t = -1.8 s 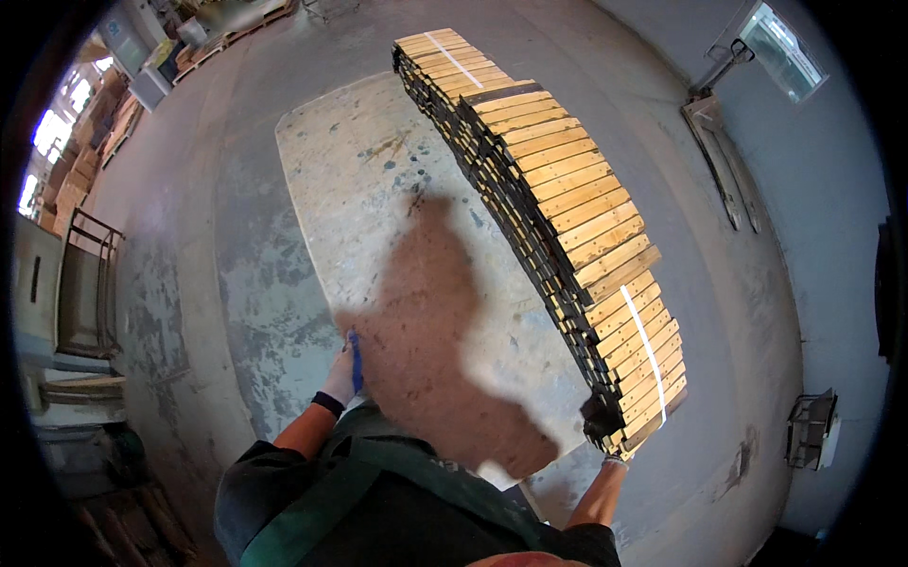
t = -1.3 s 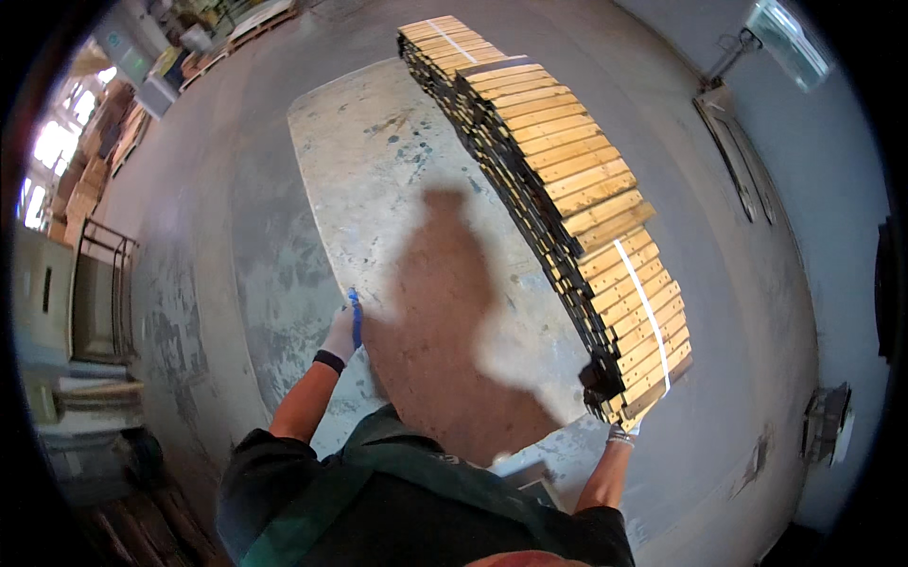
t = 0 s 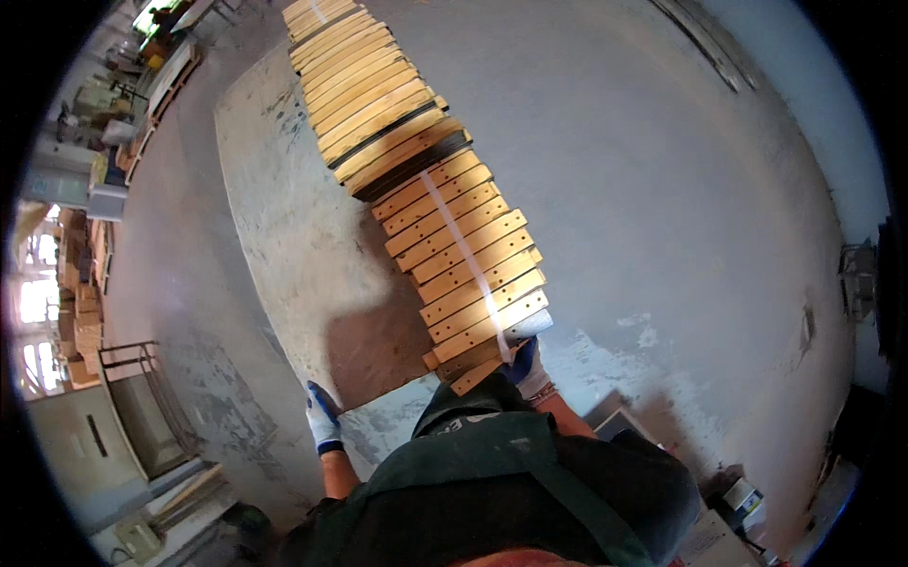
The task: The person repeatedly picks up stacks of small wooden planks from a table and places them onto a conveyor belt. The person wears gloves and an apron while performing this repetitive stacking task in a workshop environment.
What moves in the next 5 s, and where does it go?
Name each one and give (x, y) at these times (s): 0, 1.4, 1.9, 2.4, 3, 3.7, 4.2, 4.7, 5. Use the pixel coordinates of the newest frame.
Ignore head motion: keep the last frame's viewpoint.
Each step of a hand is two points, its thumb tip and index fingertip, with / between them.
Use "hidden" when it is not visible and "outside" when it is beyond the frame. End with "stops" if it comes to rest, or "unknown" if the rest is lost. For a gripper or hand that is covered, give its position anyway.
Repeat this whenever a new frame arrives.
wheeled table loaded with wooden planks: (340, 198) (359, 169) (349, 161) (361, 197) (422, 220) (394, 209) (367, 226) (355, 222) (349, 216)
left hand: (308, 389)/(320, 386) (273, 348)/(290, 352) (267, 351)/(283, 359) (273, 361)/(280, 364) (289, 352)/(296, 354) (278, 363)/(288, 371) (270, 359)/(282, 366) stops
right hand: (513, 339)/(508, 321) (516, 303)/(501, 296) (490, 288)/(474, 282) (498, 307)/(480, 303) (521, 322)/(502, 323) (487, 336)/(465, 342) (481, 336)/(462, 336) (482, 336)/(462, 333) (479, 334)/(455, 334)

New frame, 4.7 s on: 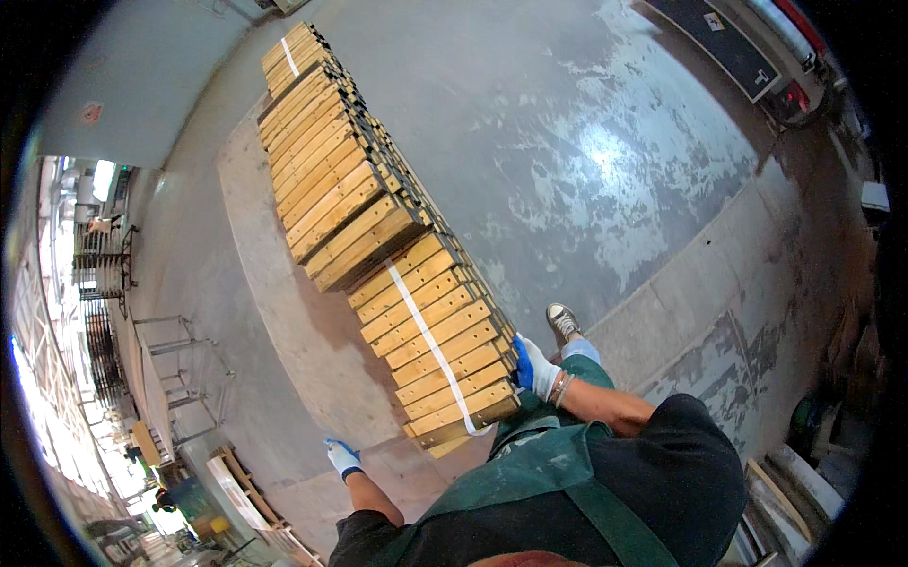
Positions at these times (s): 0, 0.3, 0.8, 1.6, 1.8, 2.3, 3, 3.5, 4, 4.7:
wheeled table loaded with wooden planks: (333, 269) (325, 266) (322, 269) (254, 168) stops
left hand: (321, 438)/(337, 437) (320, 436)/(333, 436) (314, 444)/(316, 449) (229, 53)/(227, 70) outside outside (342, 78)/(354, 84) (372, 101)/(363, 103) (334, 88)/(325, 104) (341, 41)/(341, 54)
right hand: (508, 329)/(488, 335) (503, 327)/(482, 337) (498, 322)/(497, 338) (556, 132)/(543, 146) (568, 83)/(555, 94) (552, 37)/(540, 45) outside/(373, 4) (321, 28)/(325, 48) (283, 21)/(277, 37) (352, 2)/(347, 17)

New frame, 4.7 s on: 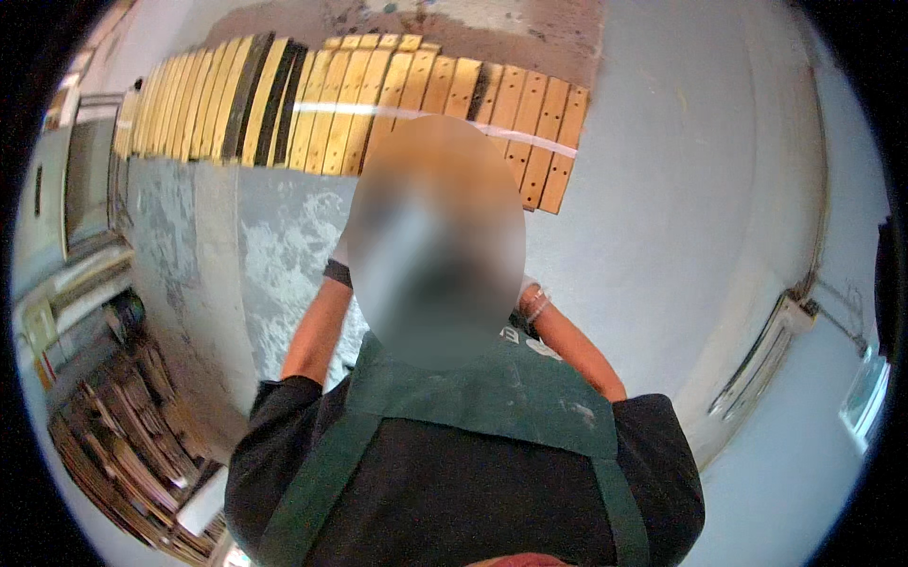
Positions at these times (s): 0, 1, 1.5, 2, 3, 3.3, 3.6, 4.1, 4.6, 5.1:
left hand: (398, 195)/(405, 185) (391, 197)/(387, 187) (357, 159)/(363, 149) (358, 152)/(363, 141) (283, 154)/(287, 147) (287, 145)/(293, 136) (251, 173)/(255, 160) (244, 136)/(247, 118) (218, 167)/(219, 165) (192, 153)/(194, 131)
right hand: (459, 255)/(456, 233) (413, 237)/(415, 204) (345, 205)/(356, 173) (385, 188)/(370, 166) (287, 165)/(293, 143) (276, 159)/(298, 138) (248, 192)/(264, 175) (230, 158)/(246, 141) (244, 162)/(251, 139) (189, 172)/(205, 155)

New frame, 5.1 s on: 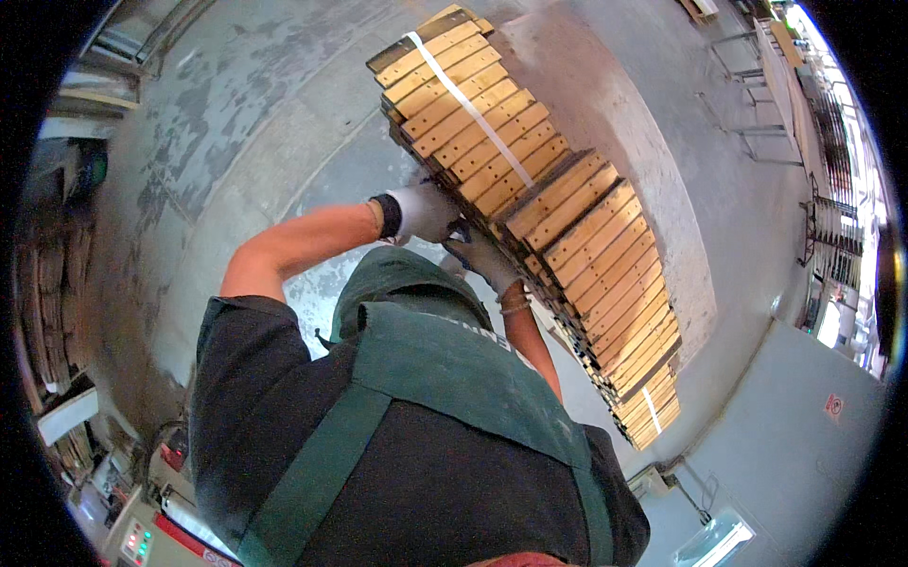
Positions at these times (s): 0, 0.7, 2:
left hand: (454, 220)/(473, 202) (388, 201)/(389, 192) (402, 155)/(414, 142)
right hand: (442, 240)/(446, 224) (390, 229)/(392, 212) (410, 187)/(417, 192)

